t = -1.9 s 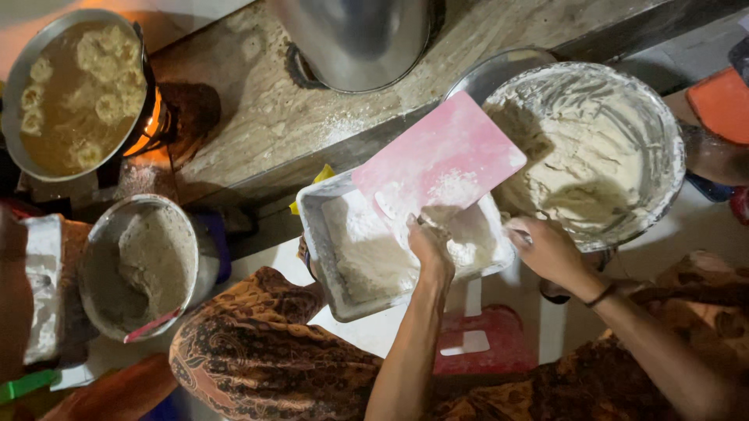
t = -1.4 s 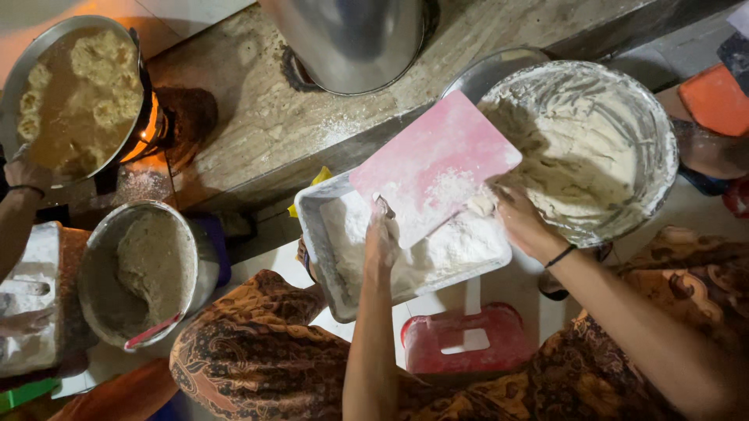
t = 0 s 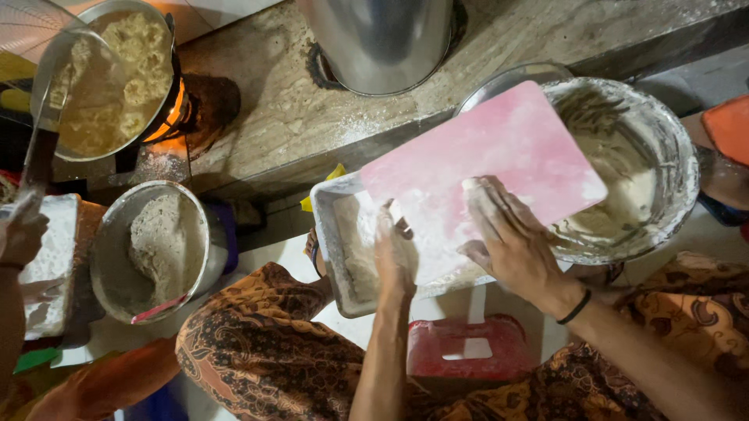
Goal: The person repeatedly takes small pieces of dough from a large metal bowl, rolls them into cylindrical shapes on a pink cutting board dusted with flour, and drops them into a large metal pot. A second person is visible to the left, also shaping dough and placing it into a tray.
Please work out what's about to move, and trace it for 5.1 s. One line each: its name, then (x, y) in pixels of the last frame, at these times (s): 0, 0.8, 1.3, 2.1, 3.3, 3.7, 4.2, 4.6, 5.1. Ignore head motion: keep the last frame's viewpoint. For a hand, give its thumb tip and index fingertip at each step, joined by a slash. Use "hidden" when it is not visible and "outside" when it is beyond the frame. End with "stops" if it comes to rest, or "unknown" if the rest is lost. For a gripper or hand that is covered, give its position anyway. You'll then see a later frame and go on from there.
pink cutting board: (474, 181) (491, 189) (461, 184) (408, 104) (455, 173) stops
dough-covered metal spoon: hidden hidden hidden hidden hidden hidden (570, 232) (571, 230) (535, 239)
small piece of dough: (473, 192) (492, 195) (505, 197) (448, 43) hidden hidden hidden hidden hidden
small piece of dough: hidden hidden hidden hidden hidden hidden (529, 223) (520, 225) (468, 233)
left hand: (379, 218)/(389, 208) (389, 215)/(398, 207) (361, 212)/(369, 206) (358, 181)/(367, 175) (411, 233)/(411, 230) (458, 273)/(450, 267) (518, 239)/(513, 238) (501, 217)/(505, 214) (443, 218)/(462, 221)
right hand: (465, 249)/(472, 208) (462, 274)/(476, 214) (496, 244)/(506, 185) (539, 200)/(546, 207) (548, 234)/(555, 237) (566, 252)/(576, 243) (596, 248)/(596, 219) (606, 241)/(604, 233) (547, 262)/(536, 253)

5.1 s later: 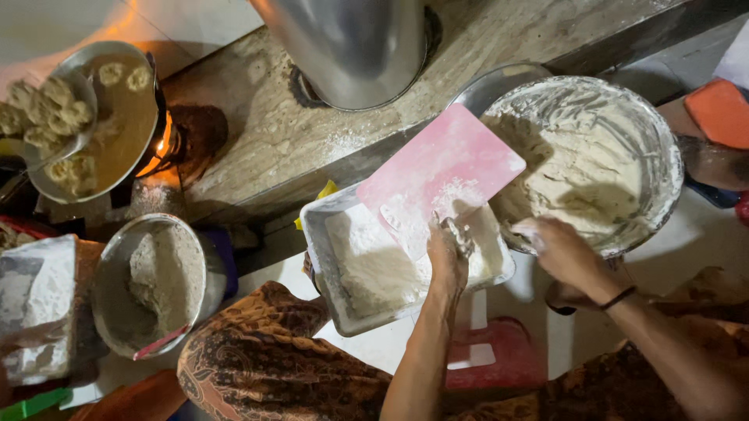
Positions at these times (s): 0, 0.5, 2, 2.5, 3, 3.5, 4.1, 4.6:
pink cutting board: (439, 179) (439, 178) (454, 203) (478, 192) (446, 204) (457, 205) (317, 38) (431, 180)
small piece of dough: (459, 234) (497, 216) (477, 232) (483, 223) (489, 214) (481, 181) outside hidden
left hand: (433, 222)/(452, 223) (398, 210)/(395, 209) (355, 226)/(362, 218) (381, 234)/(390, 223) (355, 228)/(371, 219) (395, 252)/(407, 239) (306, 113)/(308, 109) (386, 221)/(396, 222)
right hand: (537, 254)/(526, 246) (507, 206)/(498, 200) (484, 265)/(474, 219) (463, 263)/(471, 211) (491, 265)/(480, 194) (495, 231)/(498, 175) (543, 213)/(537, 215) (563, 237)/(566, 245)

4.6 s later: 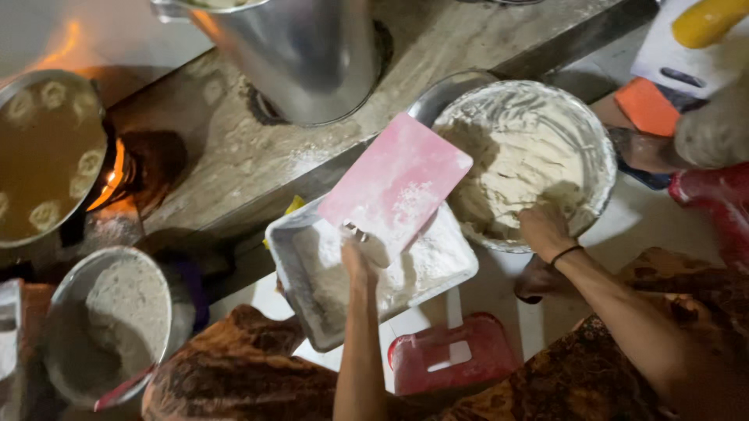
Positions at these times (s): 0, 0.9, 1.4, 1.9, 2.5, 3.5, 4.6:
pink cutting board: (396, 187) (399, 187) (399, 187) (399, 187) (399, 187) (426, 184) (417, 203)
dough-covered metal spoon: hidden (499, 228) (508, 223) (506, 216) (518, 243) (518, 243) hidden
small piece of dough: hidden (478, 225) (476, 227) (440, 219) (410, 229) hidden (436, 226)
left hand: (355, 231)/(366, 231) (431, 282)/(429, 282) (463, 218)/(474, 217) (428, 219)/(430, 222) (375, 229)/(404, 228) (347, 234)/(359, 227) (319, 236)/(329, 229)
right hand: (526, 231)/(529, 238) (517, 237)/(520, 239) (524, 230)/(524, 215) (534, 228)/(531, 210) (468, 227)/(472, 237) (421, 242)/(410, 223) (448, 259)/(430, 208)

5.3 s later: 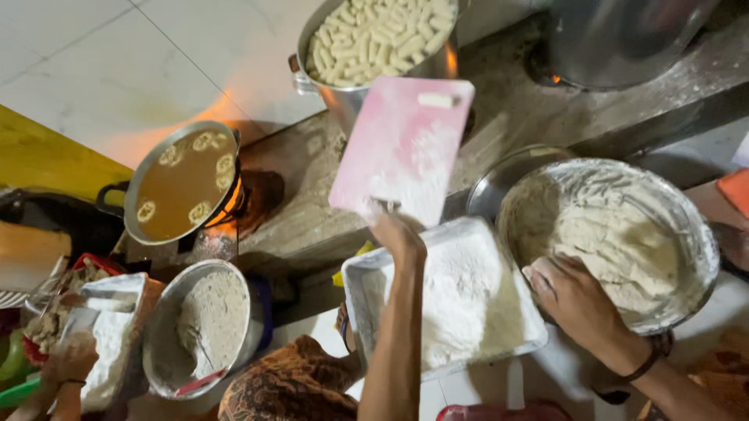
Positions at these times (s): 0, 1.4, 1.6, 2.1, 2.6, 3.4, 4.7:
pink cutting board: (404, 150) (466, 246) (466, 246) (466, 246) (466, 246) (468, 243) (496, 252)
dough-covered metal spoon: hidden hidden (569, 294) (579, 298) (592, 287) hidden hidden
small piece of dough: hidden hidden (544, 285) (548, 298) (489, 282) (515, 273) (507, 266)
left hand: (391, 221)/(383, 209) (479, 338)/(473, 339) (497, 336)/(494, 335) (538, 294)/(546, 287) (496, 298)/(503, 282) (422, 273)/(434, 275) (405, 280)/(415, 276)
right hand: (533, 282)/(544, 297) (571, 311)/(570, 309) (593, 308)/(599, 308) (600, 317)/(599, 294) (623, 310)/(618, 312) (531, 266)/(519, 267) (494, 313)/(505, 270)

